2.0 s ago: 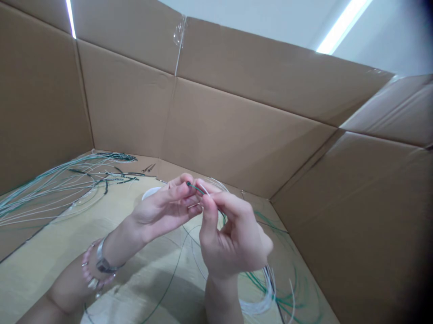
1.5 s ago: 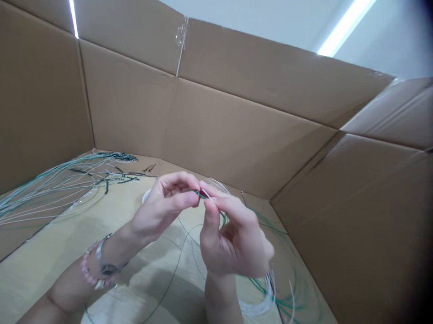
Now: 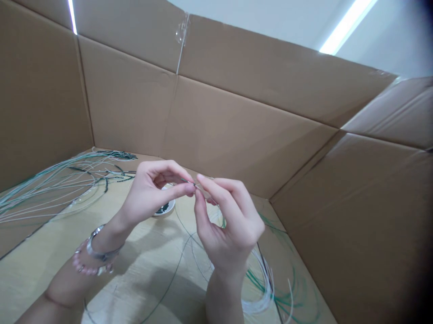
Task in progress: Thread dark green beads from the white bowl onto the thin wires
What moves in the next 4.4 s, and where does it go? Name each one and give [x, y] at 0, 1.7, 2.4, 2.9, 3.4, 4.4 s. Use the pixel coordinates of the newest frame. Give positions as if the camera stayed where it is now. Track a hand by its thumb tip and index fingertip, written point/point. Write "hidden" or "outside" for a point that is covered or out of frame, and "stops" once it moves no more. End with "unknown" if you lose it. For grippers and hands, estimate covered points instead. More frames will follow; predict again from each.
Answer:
green and white beaded wire pair: [199, 188] [209, 185] [212, 188] [212, 185] [206, 193] [206, 198]
dark green bead: hidden hidden hidden [192, 175] [191, 181] [192, 188]
right hand: [202, 192]/[196, 182] [200, 178]/[199, 184] [199, 182]/[199, 185] [203, 181]/[200, 183] [204, 196]/[205, 192] [206, 197]/[204, 198]

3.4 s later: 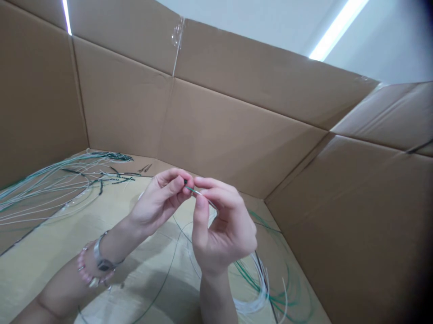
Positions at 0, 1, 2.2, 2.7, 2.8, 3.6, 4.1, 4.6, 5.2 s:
green and white beaded wire pair: [200, 193] [199, 199] [196, 201] [201, 195] [201, 195] [209, 210] [197, 199] [188, 195] [172, 194]
dark green bead: [185, 182] [186, 189] [193, 198] [194, 191] [194, 193] [191, 194] [190, 194] [192, 203] hidden
left hand: [187, 177]/[186, 177] [184, 182]/[185, 183] [196, 199]/[195, 195] [194, 190]/[196, 188] [195, 193]/[200, 190] [193, 199]/[202, 199] [184, 194]/[188, 198] [149, 152]/[150, 153] [125, 131]/[125, 132]
right hand: [198, 197]/[199, 192] [200, 197]/[198, 198] [197, 200]/[193, 203] [198, 202]/[197, 195] [200, 202]/[198, 195] [204, 202]/[197, 204] [190, 200]/[188, 196] [196, 205]/[194, 207] [174, 200]/[164, 194]

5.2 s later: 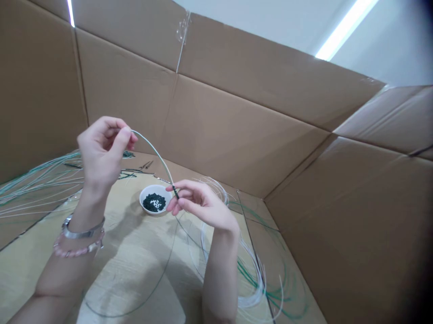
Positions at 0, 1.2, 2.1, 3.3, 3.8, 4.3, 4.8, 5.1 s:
green and white beaded wire pair: [175, 191] [179, 193] [180, 194] [177, 194] [175, 194] [191, 194] [197, 183] [197, 178]
left hand: [130, 128]/[130, 128] [119, 129]/[119, 125] [124, 130]/[124, 127] [124, 129]/[124, 127] [123, 131]/[124, 128] [149, 145]/[149, 146] [188, 168]/[187, 170] [186, 168]/[183, 169]
right hand: [178, 197]/[167, 191] [199, 211]/[174, 190] [200, 215]/[170, 186] [188, 205]/[173, 192] [182, 208]/[168, 191] [193, 181]/[183, 183] [192, 169]/[189, 175] [192, 170]/[191, 176]

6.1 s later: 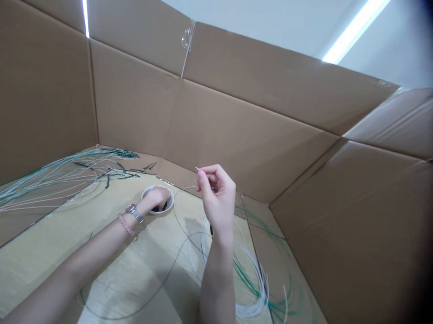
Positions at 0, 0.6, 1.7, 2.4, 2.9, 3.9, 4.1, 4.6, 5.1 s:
green and white beaded wire pair: [210, 184] [210, 183] [205, 193] [205, 194] [196, 184] [196, 186] [195, 186] [192, 187] [193, 181]
dark green bead: hidden hidden [190, 176] [193, 177] [189, 180] [190, 183] [188, 184] [188, 184] [195, 182]
left hand: [167, 207]/[165, 202] [166, 196]/[165, 192] [194, 177]/[188, 175] [198, 179]/[192, 179] [190, 181]/[191, 181] [188, 184]/[190, 185] [184, 183]/[186, 186] [184, 184]/[188, 188] [164, 155]/[166, 162]
right hand: [200, 171]/[198, 177] [199, 170]/[198, 176] [196, 188]/[196, 184] [198, 186]/[194, 187] [197, 187]/[193, 184] [201, 190]/[194, 185] [200, 192]/[193, 187] [195, 191]/[190, 188] [197, 182]/[195, 183]

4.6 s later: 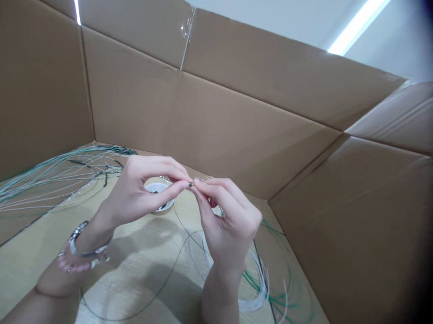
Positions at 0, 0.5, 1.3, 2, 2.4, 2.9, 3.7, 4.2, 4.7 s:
green and white beaded wire pair: [196, 187] [196, 180] [166, 180] [171, 184] [172, 188] [169, 188] [170, 184] [171, 184] [170, 187]
left hand: [187, 184]/[191, 188] [165, 153]/[166, 160] [100, 116]/[106, 121] [85, 116]/[89, 121] [81, 118]/[86, 120] [85, 119]/[91, 122] [89, 119]/[95, 120] stops
right hand: [198, 191]/[193, 189] [199, 182]/[197, 183] [169, 183]/[161, 185] [177, 193]/[176, 199] [188, 190]/[176, 194] [175, 191]/[172, 198] [185, 195]/[172, 194] [179, 189]/[180, 200] [178, 193]/[179, 200]

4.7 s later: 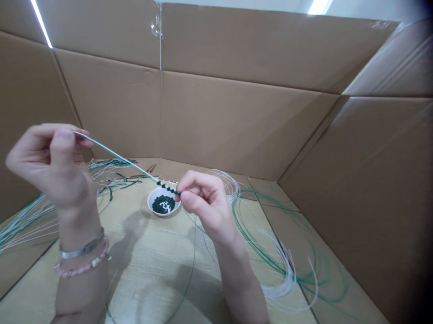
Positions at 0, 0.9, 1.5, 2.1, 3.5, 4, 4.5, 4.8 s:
green and white beaded wire pair: [168, 188] [168, 187] [168, 185] [216, 219] [221, 223] [214, 224] [214, 229] [221, 194]
left hand: [72, 135]/[78, 136] [75, 136]/[80, 136] [78, 136]/[82, 135] [183, 161]/[183, 167] [177, 206]/[174, 201] [175, 194]/[173, 192] [191, 171]/[189, 171] [195, 169]/[191, 170]
right hand: [177, 192]/[180, 200] [191, 201]/[173, 192] [184, 192]/[173, 192] [185, 166]/[181, 169] [205, 160]/[208, 169] [197, 162]/[200, 171] [198, 165]/[195, 169] [204, 181]/[202, 180]

